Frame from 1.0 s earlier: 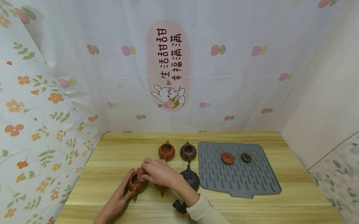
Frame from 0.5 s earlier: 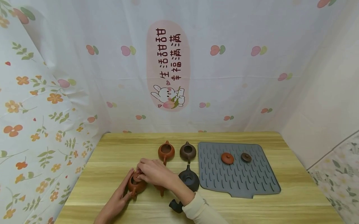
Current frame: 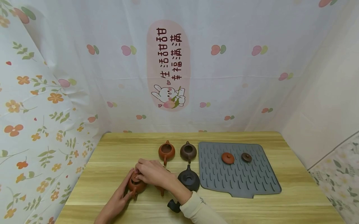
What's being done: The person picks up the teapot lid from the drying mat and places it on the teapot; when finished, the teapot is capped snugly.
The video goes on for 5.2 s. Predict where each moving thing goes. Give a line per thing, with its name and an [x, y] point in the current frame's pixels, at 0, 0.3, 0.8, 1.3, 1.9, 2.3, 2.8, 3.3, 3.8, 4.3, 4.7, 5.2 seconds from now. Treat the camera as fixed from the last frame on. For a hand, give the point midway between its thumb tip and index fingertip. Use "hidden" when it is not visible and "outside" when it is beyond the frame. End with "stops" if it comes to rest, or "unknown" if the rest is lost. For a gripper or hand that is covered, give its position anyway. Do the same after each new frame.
left hand: [137, 181] [137, 181] [137, 181] [136, 180] [135, 179] [159, 158] [184, 148] [187, 150] stops
right hand: [138, 177] [138, 177] [137, 179] [137, 180] [192, 158] [230, 158] [235, 158] [234, 157] [235, 156] [246, 157] [249, 156] [250, 157]

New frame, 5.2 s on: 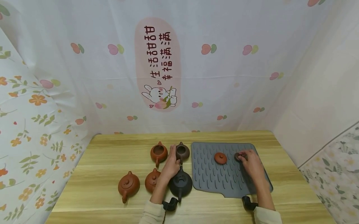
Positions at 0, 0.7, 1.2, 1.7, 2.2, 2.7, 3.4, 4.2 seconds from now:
dark brown teapot lid: [239, 156] [237, 156] [235, 155] [235, 155] [232, 155] [230, 154] [227, 154] [225, 153]
right hand: [243, 157] [241, 156] [238, 155] [237, 155] [235, 155] [232, 155] [230, 154] [229, 153]

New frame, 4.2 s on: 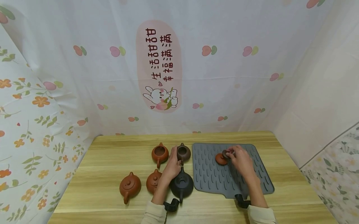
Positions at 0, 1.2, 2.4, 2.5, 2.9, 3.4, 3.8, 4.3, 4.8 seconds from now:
dark brown teapot lid: [226, 154] [218, 153] [206, 152] [205, 152] [201, 153] [198, 152] [195, 152] [190, 152] [187, 151]
right hand: [230, 154] [221, 154] [208, 153] [207, 153] [204, 153] [198, 153] [196, 154] [192, 152] [189, 151]

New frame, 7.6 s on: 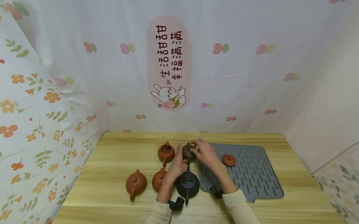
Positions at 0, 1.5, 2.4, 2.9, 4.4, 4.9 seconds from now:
orange-red clay teapot lid: [229, 160] [228, 160] [224, 157] [218, 155] [199, 151] [195, 150]
left hand: [185, 152] [162, 153] [165, 152] stops
right hand: [193, 147] [233, 158] [227, 157] [221, 155] [202, 151] [198, 149]

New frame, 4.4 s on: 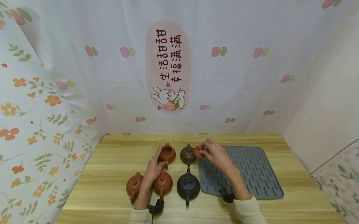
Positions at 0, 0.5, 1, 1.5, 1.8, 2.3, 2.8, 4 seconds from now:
orange-red clay teapot lid: [199, 152] [195, 151] [191, 151] [183, 152] [178, 152] [172, 152] [168, 152] [167, 152]
right hand: [202, 152] [198, 151] [192, 151] [184, 151] [180, 151] [172, 152] [167, 152] [168, 150]

